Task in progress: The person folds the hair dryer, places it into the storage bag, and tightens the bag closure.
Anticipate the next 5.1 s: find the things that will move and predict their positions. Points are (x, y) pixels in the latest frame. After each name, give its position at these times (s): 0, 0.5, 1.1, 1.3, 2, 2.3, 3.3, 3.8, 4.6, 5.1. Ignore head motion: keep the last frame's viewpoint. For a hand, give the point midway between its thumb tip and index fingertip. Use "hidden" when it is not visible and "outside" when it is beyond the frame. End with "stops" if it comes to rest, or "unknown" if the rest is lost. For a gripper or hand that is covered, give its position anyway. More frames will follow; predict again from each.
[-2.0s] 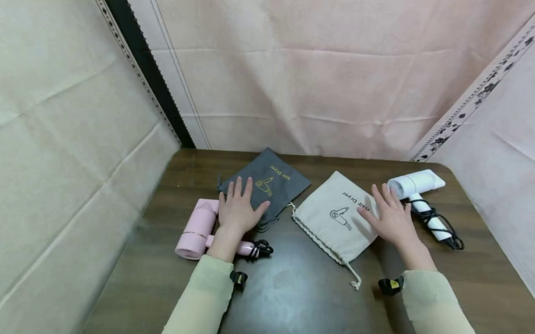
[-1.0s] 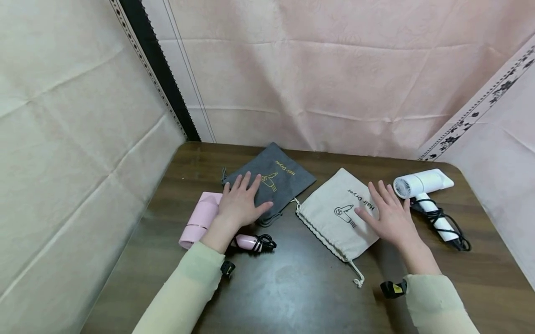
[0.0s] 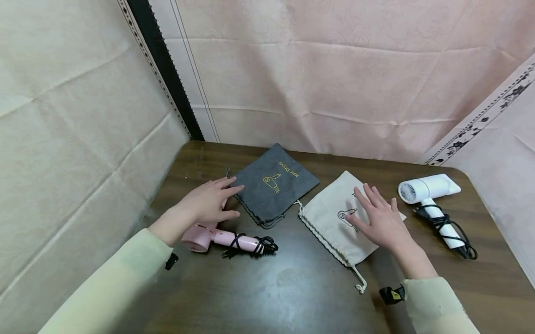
pink folding hair dryer: (206, 233) (206, 233) (206, 233) (206, 233) (216, 235) (221, 241) (236, 251) (253, 247) (292, 225) (300, 226)
left hand: (238, 200) (218, 202) (199, 213) (198, 216) (214, 237) (221, 245) (230, 255) (248, 253) (286, 229) (296, 227)
right hand: (348, 203) (345, 208) (343, 210) (339, 210) (327, 212) (319, 212) (311, 215) (310, 212) (324, 182) (325, 177)

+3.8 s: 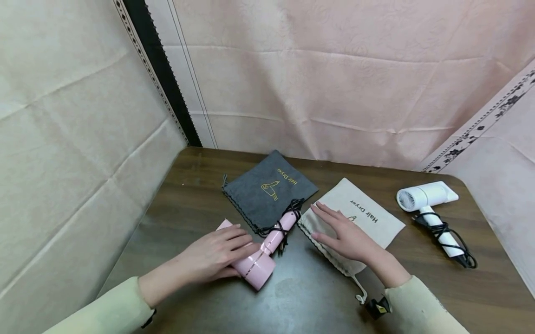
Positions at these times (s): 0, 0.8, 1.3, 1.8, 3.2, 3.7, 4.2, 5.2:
pink folding hair dryer: (252, 257) (292, 233) (301, 234) (301, 232) (302, 239) (301, 239) (302, 241) (301, 237)
left hand: (247, 261) (286, 237) (296, 234) (297, 234) (298, 244) (297, 243) (298, 247) (298, 241)
right hand: (310, 220) (324, 189) (325, 184) (322, 181) (312, 186) (308, 184) (300, 191) (297, 185)

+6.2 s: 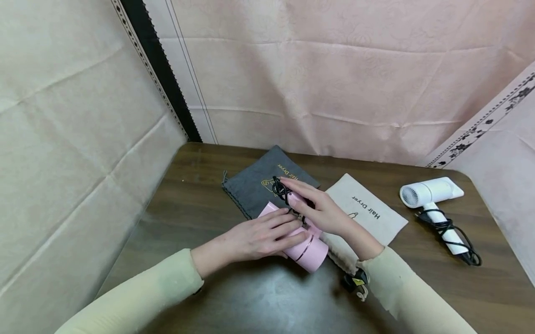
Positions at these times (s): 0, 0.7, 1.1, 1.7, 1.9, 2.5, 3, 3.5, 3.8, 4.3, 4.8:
pink folding hair dryer: (298, 236) (299, 235) (295, 236) (289, 231) (289, 236) (290, 240) stops
left hand: (296, 243) (297, 242) (294, 242) (287, 241) (288, 246) (291, 251) (291, 251) (290, 252) (282, 243) (256, 207) (241, 194)
right hand: (284, 192) (282, 195) (282, 197) (308, 208) (312, 217) (311, 239) (312, 246) (310, 251) (307, 255) (295, 263) (285, 261)

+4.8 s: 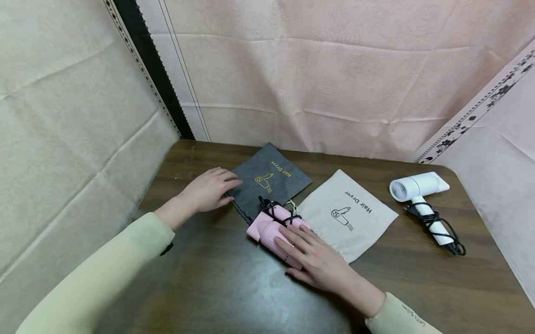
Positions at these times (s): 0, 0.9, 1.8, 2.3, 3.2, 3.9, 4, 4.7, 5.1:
pink folding hair dryer: (281, 238) (282, 236) (289, 233) (298, 225) (302, 231) (307, 228) (309, 225) (298, 216) (291, 213)
dark gray drawstring bag: (264, 181) (265, 180) (262, 183) (252, 187) (262, 190) (268, 191) (267, 191) (266, 194) (261, 196)
left hand: (236, 191) (234, 200) (235, 187) (231, 169) (259, 178) (271, 187) (272, 190) (278, 193) (281, 194)
right hand: (280, 256) (287, 256) (291, 251) (301, 240) (306, 248) (308, 240) (309, 238) (300, 231) (293, 230)

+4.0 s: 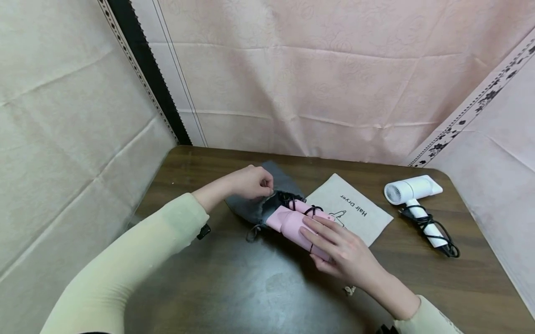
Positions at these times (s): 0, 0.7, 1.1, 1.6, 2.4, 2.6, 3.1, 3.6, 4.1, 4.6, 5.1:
pink folding hair dryer: (304, 227) (294, 219) (288, 216) (283, 214) (280, 213) (280, 214) stops
dark gray drawstring bag: (263, 195) (262, 198) (258, 200) (257, 199) (253, 198) stops
left hand: (268, 193) (275, 196) (277, 198) (277, 198) (275, 199) stops
right hand: (304, 240) (296, 234) (289, 233) (283, 230) (278, 229) (277, 231) (285, 233) (289, 232) (282, 230) (277, 221) (276, 222)

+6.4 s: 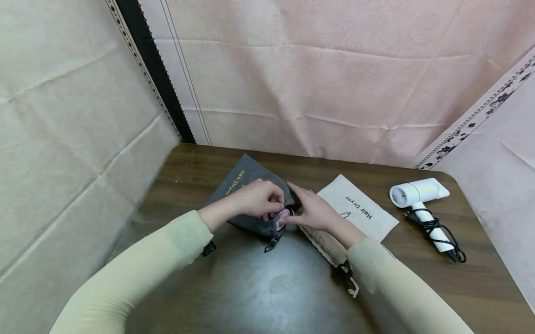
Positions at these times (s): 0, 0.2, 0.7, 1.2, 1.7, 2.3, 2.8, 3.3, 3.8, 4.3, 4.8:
pink folding hair dryer: (282, 219) (280, 220) (276, 221) hidden hidden (262, 212) (260, 213) (260, 213) (260, 213) (264, 197) hidden
dark gray drawstring bag: (252, 195) (252, 195) (251, 191) (250, 190) (253, 189) (263, 185) (266, 187) (267, 187) (267, 187) (269, 182) (268, 180)
left hand: (280, 209) (279, 212) (276, 212) (277, 216) (272, 210) (261, 204) (245, 211) (238, 225) (239, 223) (223, 200) (199, 188)
right hand: (282, 200) (280, 201) (283, 198) (292, 196) (292, 193) (291, 204) (295, 212) (300, 212) (302, 211) (316, 200) (331, 202)

